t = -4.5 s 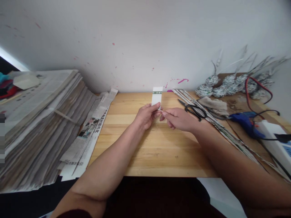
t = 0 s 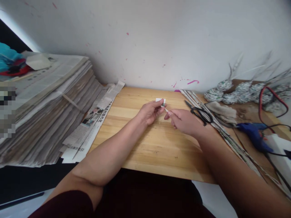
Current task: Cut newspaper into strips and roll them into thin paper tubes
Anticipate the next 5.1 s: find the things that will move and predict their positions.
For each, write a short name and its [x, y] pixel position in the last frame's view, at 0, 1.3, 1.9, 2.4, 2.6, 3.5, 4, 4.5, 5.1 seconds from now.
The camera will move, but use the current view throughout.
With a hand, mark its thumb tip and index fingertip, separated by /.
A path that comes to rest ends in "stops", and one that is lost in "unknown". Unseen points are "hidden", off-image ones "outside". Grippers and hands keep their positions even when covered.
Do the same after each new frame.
newspaper strip rolled into a thin tube: [167, 111] [168, 109] [168, 110] [179, 121] [180, 120] [182, 120] [180, 121] [173, 131] [172, 143]
left hand: [163, 100]/[163, 102] [160, 97]/[161, 99] [162, 98]/[161, 100] [164, 97]/[163, 100] [164, 98]/[165, 98] [167, 99]/[166, 96] [160, 100]/[162, 95] [158, 97]/[158, 92] [162, 102]/[165, 97]
right hand: [168, 112]/[166, 119] [167, 111]/[169, 116] [168, 111]/[168, 117] [169, 109]/[170, 119] [170, 107]/[171, 117] [171, 106]/[172, 117] [183, 103]/[183, 111] [242, 126]/[242, 125] [252, 135]/[252, 131]

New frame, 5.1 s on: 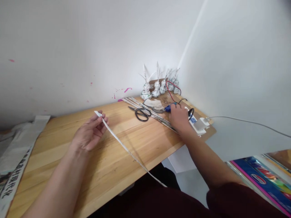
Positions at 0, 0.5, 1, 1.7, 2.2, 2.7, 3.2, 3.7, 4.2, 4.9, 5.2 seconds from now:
newspaper strip rolled into a thin tube: [127, 151] [129, 152] [129, 152] [134, 152] stops
blue hot glue gun: [170, 109] [170, 109] [181, 110] [179, 96] [142, 122] [141, 119] [141, 119] [141, 119] [142, 119] [141, 121] [159, 117]
left hand: [102, 119]/[102, 114] [104, 121]/[103, 114] [104, 122]/[105, 115] [111, 123]/[109, 116] [117, 122]/[116, 116] stops
right hand: [171, 112]/[171, 110] [189, 123]/[186, 124] [187, 116]/[189, 114] [183, 102]/[179, 104] [138, 130]/[135, 129] [138, 128]/[139, 130] [138, 127]/[141, 131] [139, 129]/[147, 135] [138, 128]/[144, 133] [138, 130]/[146, 135] [153, 124]/[155, 123]

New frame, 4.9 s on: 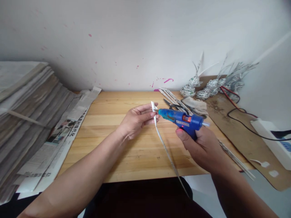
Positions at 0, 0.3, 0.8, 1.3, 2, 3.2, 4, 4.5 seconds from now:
newspaper strip rolled into a thin tube: [166, 151] [166, 150] [167, 151] [167, 150] [164, 143] [165, 145] [168, 144] [167, 135]
blue hot glue gun: [186, 122] [212, 125] [244, 132] [228, 129] [231, 132] stops
left hand: [156, 113]/[157, 104] [155, 112]/[155, 104] [155, 114]/[155, 105] [155, 114]/[156, 105] [150, 106]/[149, 97] [154, 110]/[153, 110] [149, 107]/[148, 103] [146, 102]/[147, 102]
right hand: [177, 130]/[184, 139] [198, 131]/[199, 130] [243, 136]/[246, 127] [233, 135]/[230, 122] [146, 112]/[150, 113] [153, 111]/[152, 111] [150, 116]/[144, 104] [153, 116]/[143, 104]

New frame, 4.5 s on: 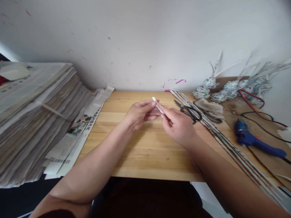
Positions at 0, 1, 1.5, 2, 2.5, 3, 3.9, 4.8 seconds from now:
newspaper strip rolled into a thin tube: [178, 137] [185, 144] [186, 145] [186, 143] [182, 145] [183, 143] [184, 148] [151, 123]
left hand: [158, 102]/[159, 102] [156, 101]/[152, 103] [157, 102]/[153, 103] [154, 102]/[153, 103] [151, 97]/[151, 98] [145, 92]/[142, 89] [160, 105]/[158, 105] [130, 89]/[136, 90]
right hand: [164, 116]/[156, 103] [163, 117]/[158, 108] [166, 117]/[156, 107] [163, 115]/[156, 108] [162, 116]/[157, 109] [166, 115]/[159, 107] [161, 116]/[163, 113] [156, 125]/[152, 132]

